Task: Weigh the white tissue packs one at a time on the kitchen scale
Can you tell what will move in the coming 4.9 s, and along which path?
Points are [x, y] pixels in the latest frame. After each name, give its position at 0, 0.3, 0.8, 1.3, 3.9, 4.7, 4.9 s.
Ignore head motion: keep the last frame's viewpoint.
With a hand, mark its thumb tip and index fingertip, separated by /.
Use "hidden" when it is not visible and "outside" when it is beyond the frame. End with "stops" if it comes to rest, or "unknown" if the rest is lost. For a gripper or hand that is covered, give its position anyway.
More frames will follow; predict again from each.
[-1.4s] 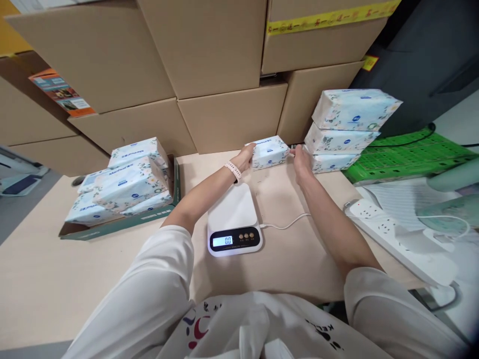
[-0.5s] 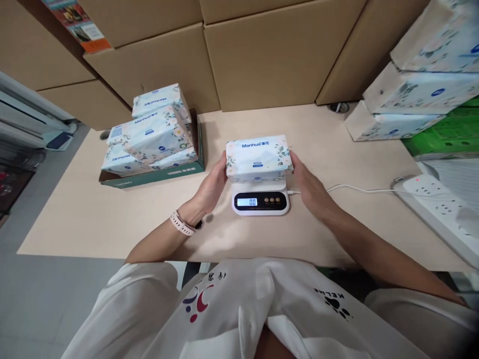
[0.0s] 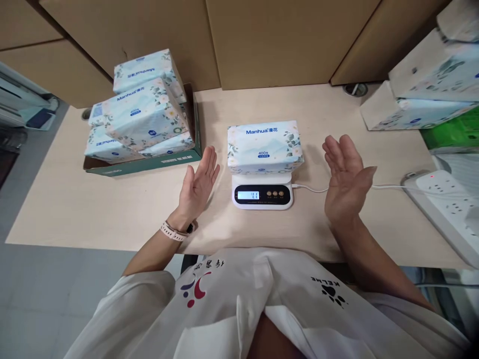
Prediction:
white floral tissue pack: [463, 18] [463, 18] [463, 18] [463, 18] [424, 27] [263, 145] [263, 145]
left hand: [188, 160]/[216, 143] [192, 160]/[223, 149] [196, 159]/[224, 149] [200, 160]/[225, 147] [311, 97]/[324, 64] [201, 162]/[221, 144] [202, 165]/[225, 148]
right hand: [372, 163]/[341, 135] [364, 168]/[321, 143] [362, 167]/[315, 142] [338, 171]/[310, 145] outside [329, 172]/[330, 136] [326, 170]/[324, 139]

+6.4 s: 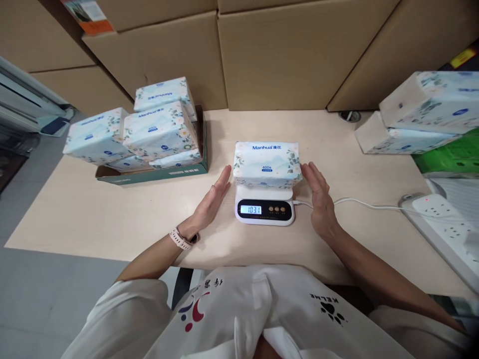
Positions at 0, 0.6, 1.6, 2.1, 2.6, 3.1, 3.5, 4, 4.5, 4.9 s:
white floral tissue pack: [266, 164] [264, 166] [148, 68] stops
white floral tissue pack: [433, 102] [433, 102] [433, 102] [384, 108] [326, 116] [270, 167] stops
left hand: [211, 185]/[230, 167] [234, 182]/[236, 154] outside unknown
right hand: [314, 193]/[301, 165] [288, 191]/[293, 160] [403, 19]/outside unknown

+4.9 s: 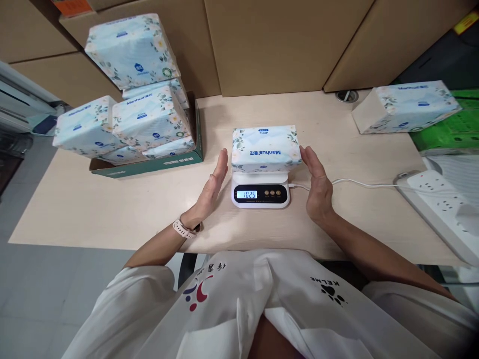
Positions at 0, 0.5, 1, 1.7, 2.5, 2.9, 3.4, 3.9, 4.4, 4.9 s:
white floral tissue pack: [266, 149] [266, 149] [266, 149] [261, 143] [121, 93] [118, 83] stops
white floral tissue pack: [406, 108] [406, 108] [406, 108] [406, 108] [406, 108] [406, 108] [378, 96] [335, 77] [260, 148] [261, 148]
right hand: [318, 181]/[307, 147] [316, 181]/[305, 147] [314, 179]/[302, 148] [282, 179]/[297, 136] [150, 124]/[150, 80] [412, 38]/[439, 20] unknown

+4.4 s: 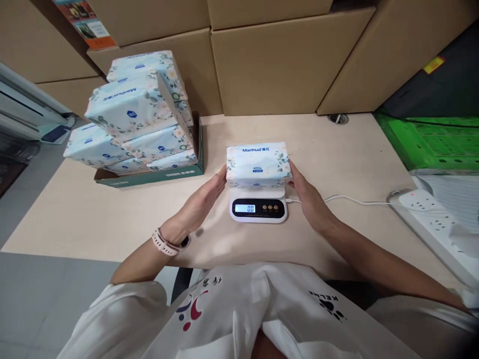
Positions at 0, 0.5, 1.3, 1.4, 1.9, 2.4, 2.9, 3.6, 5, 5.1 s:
white floral tissue pack: [131, 104] [131, 104] [131, 104] [131, 104] [131, 104] [131, 104] [131, 104] [131, 104] [244, 156] [253, 160]
white floral tissue pack: [258, 165] [259, 164] [259, 164] [259, 164] [259, 164] [259, 164] [259, 164] [222, 172] [153, 204] [153, 204]
left hand: [219, 171]/[236, 162] [198, 177]/[217, 157] unknown
right hand: [291, 177]/[284, 157] [320, 193]/[313, 163] [315, 193]/[302, 165] [312, 193]/[299, 165] [306, 197]/[295, 165] [299, 197]/[292, 164] [295, 194]/[292, 162] [249, 227]/[261, 172] unknown

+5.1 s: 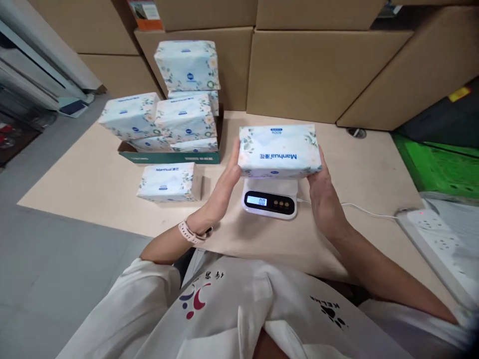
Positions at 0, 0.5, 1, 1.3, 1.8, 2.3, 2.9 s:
white floral tissue pack: [278, 151] [282, 163] stops
left hand: [234, 163]/[245, 136] [245, 166]/[250, 147] [235, 161]/[247, 149] [238, 165]/[251, 152] [239, 169]/[250, 153] [246, 167]/[251, 154] [245, 167]/[239, 151]
right hand: [315, 175]/[311, 139] [317, 185]/[318, 159] [325, 191]/[322, 164] [324, 191]/[318, 165] [319, 190]/[314, 165] [315, 188]/[312, 164] [316, 185]/[307, 162]

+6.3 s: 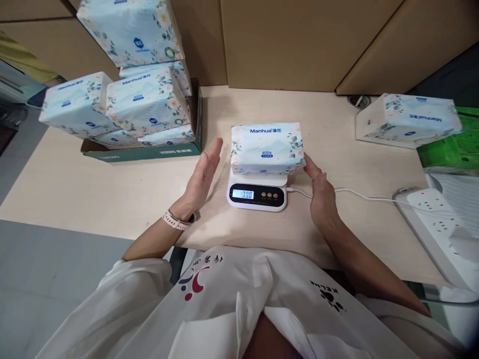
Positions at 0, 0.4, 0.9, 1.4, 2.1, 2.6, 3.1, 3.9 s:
white floral tissue pack: [408, 121] [408, 121] [408, 121] [408, 121] [408, 121] [429, 114] [432, 113] [407, 124]
white floral tissue pack: [267, 148] [267, 148] [267, 148] [267, 148] [339, 108] [345, 106] [353, 103] [344, 109]
left hand: [204, 148]/[225, 135] [206, 150]/[229, 139] [206, 151]/[229, 140] [212, 156]/[230, 144] [326, 96]/[330, 101] unknown
right hand: [322, 173]/[301, 151] [318, 173]/[302, 150] [312, 176]/[312, 146] [308, 174]/[301, 148] [364, 102]/[370, 98] [379, 116]/[391, 113] [359, 117]/[376, 95] unknown

